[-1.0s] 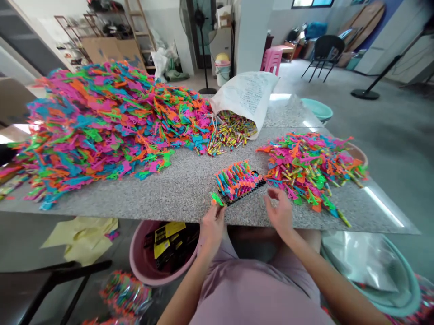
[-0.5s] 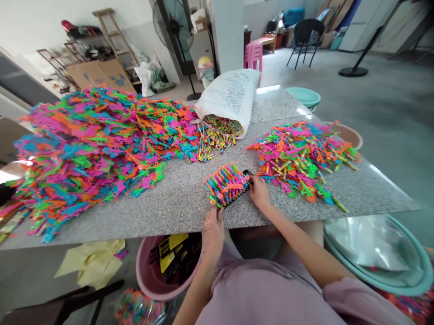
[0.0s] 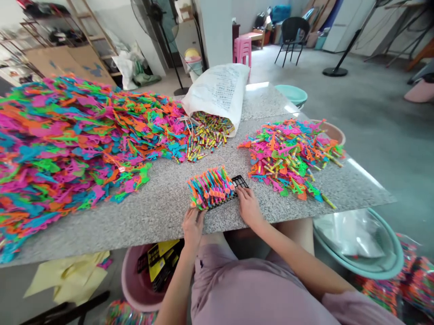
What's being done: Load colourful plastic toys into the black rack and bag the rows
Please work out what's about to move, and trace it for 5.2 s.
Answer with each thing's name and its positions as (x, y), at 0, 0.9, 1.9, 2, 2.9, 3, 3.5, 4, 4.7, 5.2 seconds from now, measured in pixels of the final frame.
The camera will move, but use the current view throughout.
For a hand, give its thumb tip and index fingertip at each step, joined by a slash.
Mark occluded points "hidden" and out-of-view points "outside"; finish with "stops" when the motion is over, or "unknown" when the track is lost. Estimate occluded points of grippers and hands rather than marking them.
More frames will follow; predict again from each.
green and orange plastic toys: (195, 204) (186, 197) (186, 197) (186, 197) hidden hidden hidden hidden hidden hidden
pink and green plastic toys: hidden hidden (259, 201) (254, 198) (235, 192) (236, 192) (230, 190) (225, 191) hidden hidden
blue and green plastic toys: (317, 194) (317, 194) (317, 194) (317, 194) (317, 194) (317, 194) (317, 194) (317, 194) (314, 193) (254, 184)
left hand: (205, 211)/(204, 209) (195, 207)/(195, 205) (234, 222)/(236, 212) (232, 222)/(234, 212) (228, 187)/(228, 189) (227, 188)/(228, 188) (224, 187)/(229, 183) (225, 187)/(228, 182) (225, 193)/(228, 187) (224, 196)/(226, 188)
right hand: (243, 203)/(235, 190) (255, 195)/(248, 187) (269, 208)/(268, 202) (264, 207)/(265, 207) (227, 202)/(230, 199) (227, 202)/(230, 199) (224, 201)/(227, 197) (226, 199)/(227, 194) (334, 199)/(326, 203) (244, 191)/(244, 185)

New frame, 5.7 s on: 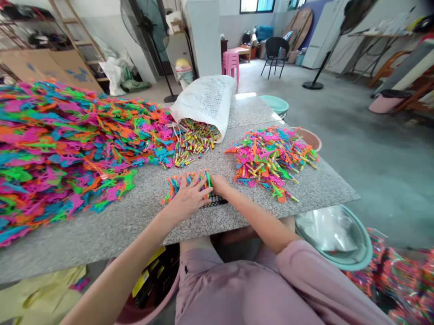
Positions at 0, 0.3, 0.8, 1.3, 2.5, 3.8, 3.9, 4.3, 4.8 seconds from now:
orange and green plastic toys: (280, 195) (280, 195) (279, 196) (219, 193) (210, 193) hidden hidden hidden hidden
blue and orange plastic toys: hidden hidden hidden hidden (258, 199) (211, 183) (213, 184) hidden hidden
pink plastic toys: hidden hidden hidden hidden hidden (275, 186) (275, 186) (259, 194) (259, 193)
right hand: (207, 187)/(206, 180) (207, 184)/(205, 181) (299, 199)/(293, 201) (213, 204)/(214, 202) (260, 201)/(265, 198) (209, 187)/(209, 183) (218, 191)/(216, 185) (277, 198)/(267, 194) (278, 197)/(266, 192)

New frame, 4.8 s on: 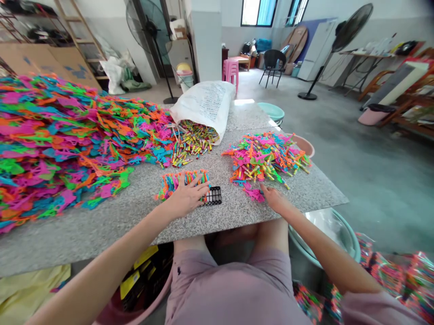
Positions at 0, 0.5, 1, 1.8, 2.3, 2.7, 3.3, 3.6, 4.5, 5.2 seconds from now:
pink plastic toys: (254, 193) (219, 191) (213, 193) (209, 190) (209, 190) hidden hidden hidden hidden hidden
bright green plastic toys: hidden hidden hidden (280, 175) (260, 189) (213, 181) (208, 179) stops
blue and pink plastic toys: hidden hidden hidden hidden hidden hidden (239, 180) (241, 180) (219, 193) (214, 194)
left hand: (202, 200)/(208, 194) (202, 202)/(208, 193) (203, 202)/(208, 192) (210, 195)/(214, 187) (208, 197)/(213, 190) (208, 200)/(212, 192) (211, 200)/(218, 190) (210, 202)/(215, 190) (205, 203)/(210, 194) (207, 199)/(209, 193)
right hand: (272, 197)/(261, 193) (213, 203)/(213, 200) (209, 201)/(213, 200) (274, 186)/(271, 179) (256, 200)/(256, 200) (214, 187)/(212, 184) (208, 185)/(206, 184) (244, 195)/(238, 189) (214, 200)/(214, 200) (209, 199)/(211, 198)

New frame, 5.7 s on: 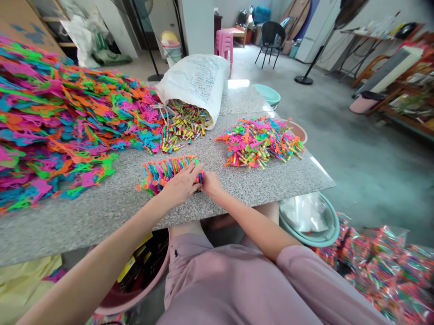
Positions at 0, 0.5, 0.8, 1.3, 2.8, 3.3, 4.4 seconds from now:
green and magenta plastic toys: hidden hidden (252, 164) (255, 178) hidden hidden hidden
orange and lime plastic toys: hidden hidden hidden hidden hidden (252, 164) (205, 181)
left hand: (200, 184)/(205, 171) (200, 183)/(203, 175) (202, 183)/(203, 176) (200, 188)/(203, 178) (194, 194)/(200, 178) (193, 194)/(199, 177) (194, 197)/(199, 179)
right hand: (201, 184)/(202, 181) (250, 161)/(246, 149) (253, 157)/(249, 156) (261, 183)/(257, 186) (254, 167)/(256, 160) (254, 173)/(255, 170) (200, 192)/(203, 192)

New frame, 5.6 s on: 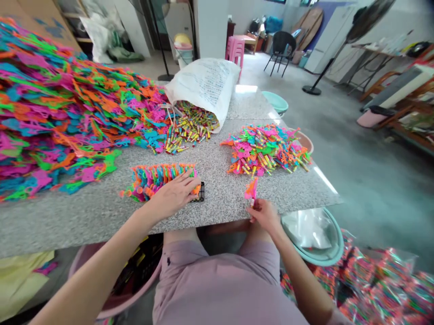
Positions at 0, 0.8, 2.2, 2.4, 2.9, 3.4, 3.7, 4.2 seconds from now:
pink and orange plastic toys: (252, 190) (196, 176) hidden hidden hidden hidden hidden hidden
pink and orange plastic toys: hidden hidden (213, 188) (205, 188) (199, 191) (193, 186) hidden hidden
orange and green plastic toys: hidden hidden (234, 180) (234, 180) (234, 180) (232, 179) (222, 174) (199, 175)
right hand: (243, 206)/(248, 207) (192, 178)/(191, 176) (207, 196)/(206, 193) (198, 197)/(199, 199) (193, 198)/(197, 196) (247, 185)/(239, 179) (213, 186)/(217, 186) (194, 182)/(193, 177)

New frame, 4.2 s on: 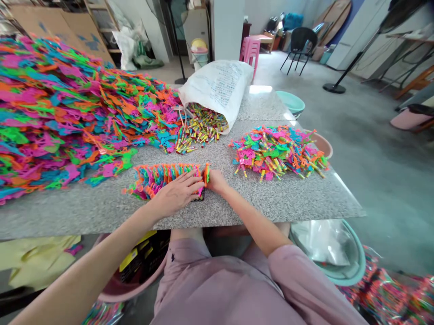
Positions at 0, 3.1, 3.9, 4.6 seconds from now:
clear plastic bag: hidden (318, 233) (303, 250) (294, 234)
left hand: (198, 193)/(205, 186) (276, 256)/(278, 256) (294, 243)/(285, 238) (279, 219)/(273, 224)
right hand: (201, 181)/(200, 177) (318, 225)/(325, 236) (313, 247)/(315, 247) (331, 249)/(323, 249)

